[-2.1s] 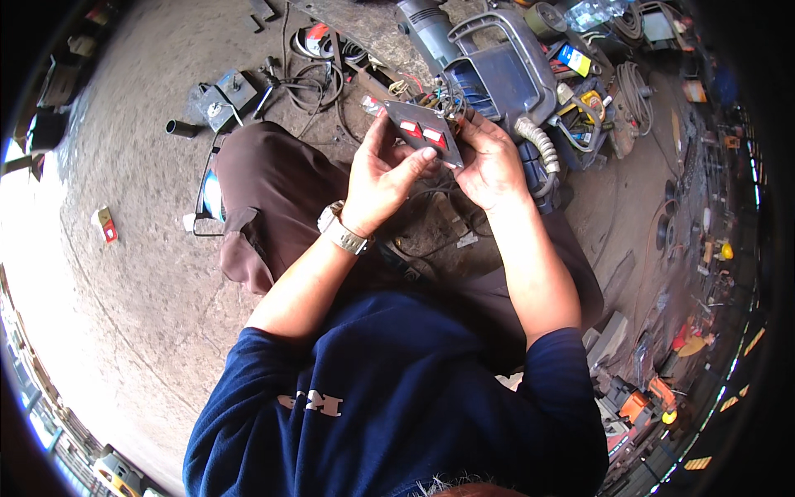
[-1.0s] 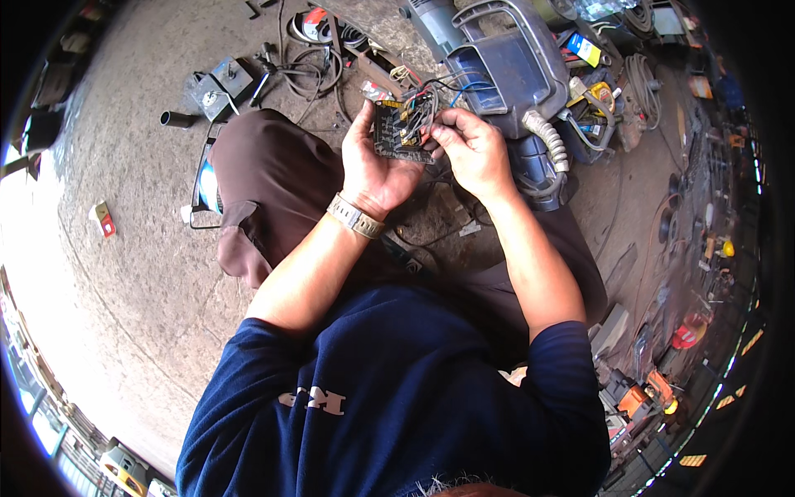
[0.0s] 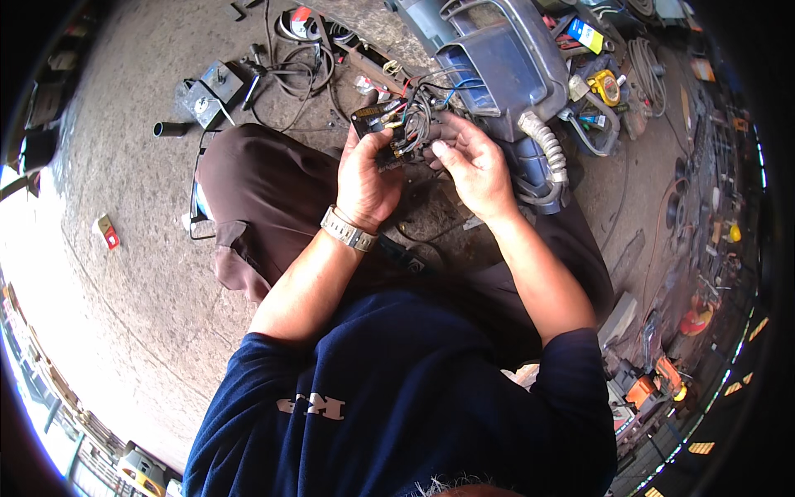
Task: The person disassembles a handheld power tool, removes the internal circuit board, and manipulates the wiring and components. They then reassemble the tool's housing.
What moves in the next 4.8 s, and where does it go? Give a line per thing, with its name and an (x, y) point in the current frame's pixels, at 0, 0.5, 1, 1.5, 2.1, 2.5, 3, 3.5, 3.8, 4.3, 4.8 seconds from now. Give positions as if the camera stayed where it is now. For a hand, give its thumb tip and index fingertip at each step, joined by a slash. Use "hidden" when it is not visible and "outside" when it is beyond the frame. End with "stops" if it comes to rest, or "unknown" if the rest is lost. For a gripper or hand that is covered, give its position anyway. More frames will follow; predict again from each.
gray switch panel with red switches and wired circuit board: (389, 129) (386, 129) (385, 133) (395, 144) (414, 146) (417, 151) (412, 145) (412, 141) (412, 141) (409, 139) (408, 134)
left hand: (388, 135)/(383, 99) (391, 137)/(372, 92) (377, 131)/(383, 107) (366, 127)/(390, 118) (388, 134)/(404, 127) (390, 134)/(404, 132) (394, 131)/(407, 124) (385, 130)/(399, 119) (386, 126)/(399, 113) (392, 135)/(401, 106) (406, 150)/(384, 92)
right hand: (435, 145)/(434, 118) (429, 128)/(429, 104) (429, 123)/(429, 114) (430, 137)/(424, 128) (444, 135)/(436, 119) (447, 139)/(433, 119) (446, 135)/(430, 119) (441, 143)/(430, 123) stops

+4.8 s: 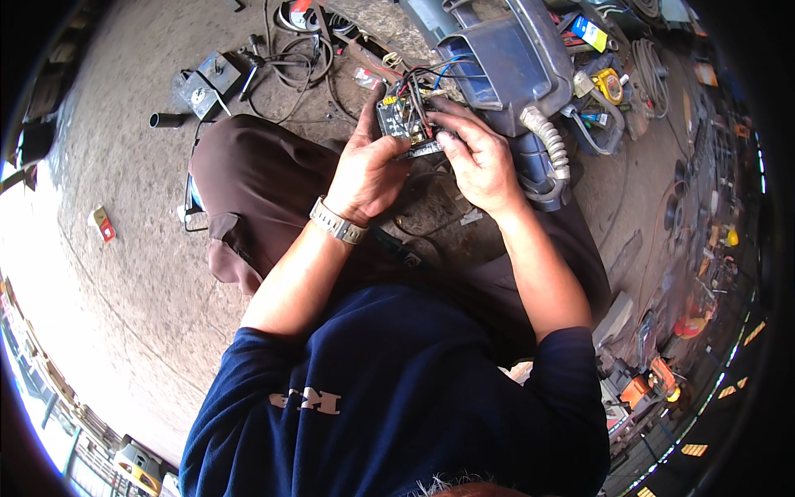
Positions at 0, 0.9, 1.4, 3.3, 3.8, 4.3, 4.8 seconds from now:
left hand: (405, 143)/(384, 84) (416, 153)/(398, 127) (396, 142)/(391, 130) (383, 146)/(372, 113) (382, 125)/(398, 117) (385, 123)/(398, 115) (392, 126)/(399, 111)
right hand: (441, 134)/(432, 115) (439, 135)/(447, 119) (429, 145)/(440, 118) (439, 146)/(447, 127) (439, 148)/(425, 123) (435, 141)/(432, 127) (433, 142)/(438, 136)

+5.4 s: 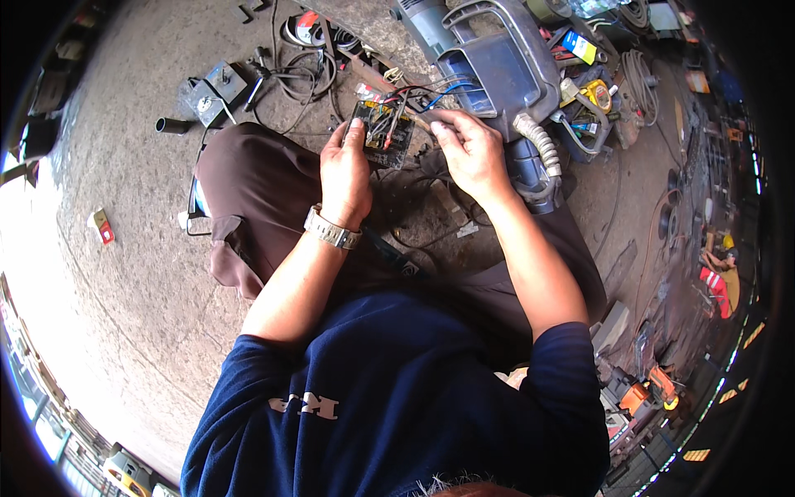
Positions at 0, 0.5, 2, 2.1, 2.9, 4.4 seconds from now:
gray switch panel with red switches and wired circuit board: (383, 134) (373, 121) (412, 173) (412, 172) (419, 180) (397, 176)
left hand: (358, 121)/(366, 117) (357, 124)/(360, 113) (381, 146)/(401, 144) (382, 144)/(402, 147) (389, 142)/(412, 142) (390, 150)/(382, 146)

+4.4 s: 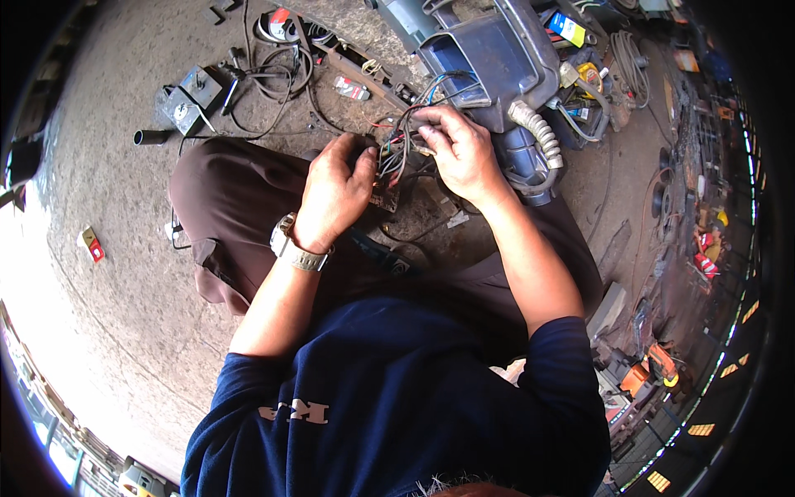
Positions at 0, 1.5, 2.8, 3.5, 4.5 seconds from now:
gray switch panel with red switches and wired circuit board: (380, 176) (374, 150) (382, 141) (375, 143) (374, 151)
left hand: (371, 150)/(363, 146) (393, 170)/(349, 100) (408, 168)/(375, 115) (371, 120)/(357, 92) (365, 124)/(373, 113)
right hand: (425, 132)/(419, 114) (410, 149)/(412, 134) (419, 133)/(422, 122) (427, 125)/(430, 123) (400, 137)/(402, 129)

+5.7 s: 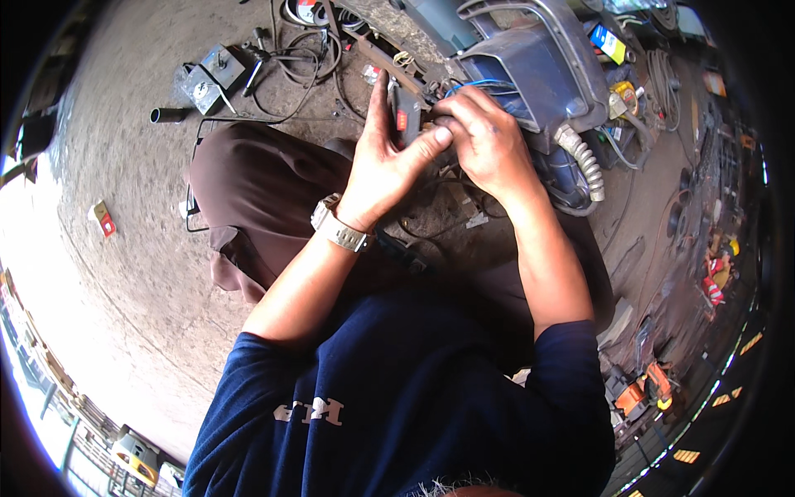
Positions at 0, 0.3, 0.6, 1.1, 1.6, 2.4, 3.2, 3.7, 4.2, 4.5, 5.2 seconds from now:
gray switch panel with red switches and wired circuit board: (405, 114) (422, 130) (430, 127) (447, 123) (445, 125) (423, 119) (412, 127) (416, 123) (408, 127) (410, 127) (377, 121)
left hand: (439, 130)/(395, 80) (365, 113)/(385, 93) (381, 120)/(387, 101) (393, 126)/(389, 109) (394, 128)/(386, 110) (411, 96)/(416, 85) (402, 105)/(418, 98) (402, 102)/(413, 85) (421, 140)/(395, 78) (424, 140)/(399, 79) (386, 127)/(374, 89)
right hand: (451, 122)/(444, 108) (462, 114)/(447, 101) (461, 108)/(444, 97) (470, 103)/(451, 91) (467, 105)/(448, 94) (445, 122)/(446, 117) (438, 115)/(437, 110) (439, 121)/(439, 113) (442, 126)/(441, 120) (440, 125)/(440, 119) (457, 100)/(457, 91)

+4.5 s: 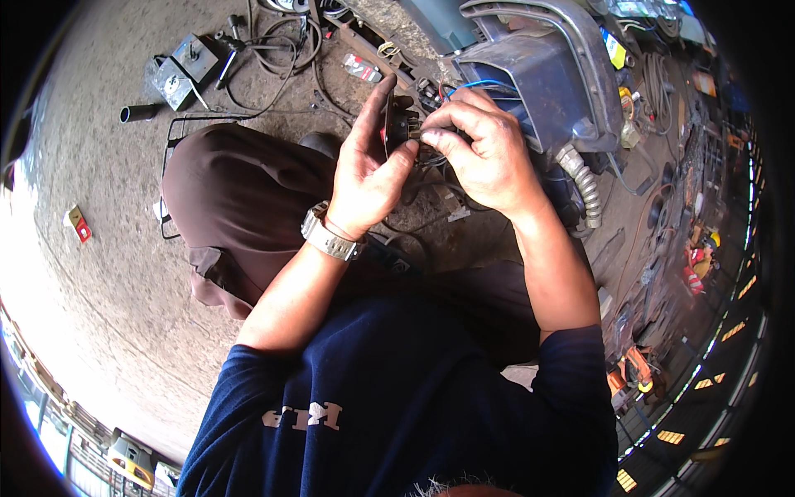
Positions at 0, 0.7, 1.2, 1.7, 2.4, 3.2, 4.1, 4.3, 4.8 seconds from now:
gray switch panel with red switches and wired circuit board: (395, 127) (360, 118) (376, 118) (383, 117) (428, 137) stops
blue-gray magnetic drill with handle and cord: (533, 87) (533, 87) (533, 87) (533, 87) (533, 87) (538, 90) (545, 101) (558, 93) (557, 88)
left hand: (415, 148)/(388, 80) (372, 131)/(359, 87) (360, 120)/(354, 100) (402, 134)/(382, 113) (471, 95)/(473, 99) (507, 83)/(508, 77) (499, 95)/(518, 88) (508, 94)/(525, 86) (514, 87)/(516, 83)
right hand: (433, 134)/(433, 128) (454, 108)/(454, 98) (464, 170)/(465, 163) (467, 184)/(465, 177) (476, 197)/(468, 170) (599, 171)/(604, 160) (588, 134)/(590, 127) (591, 129)/(595, 122) (595, 123)/(595, 120)

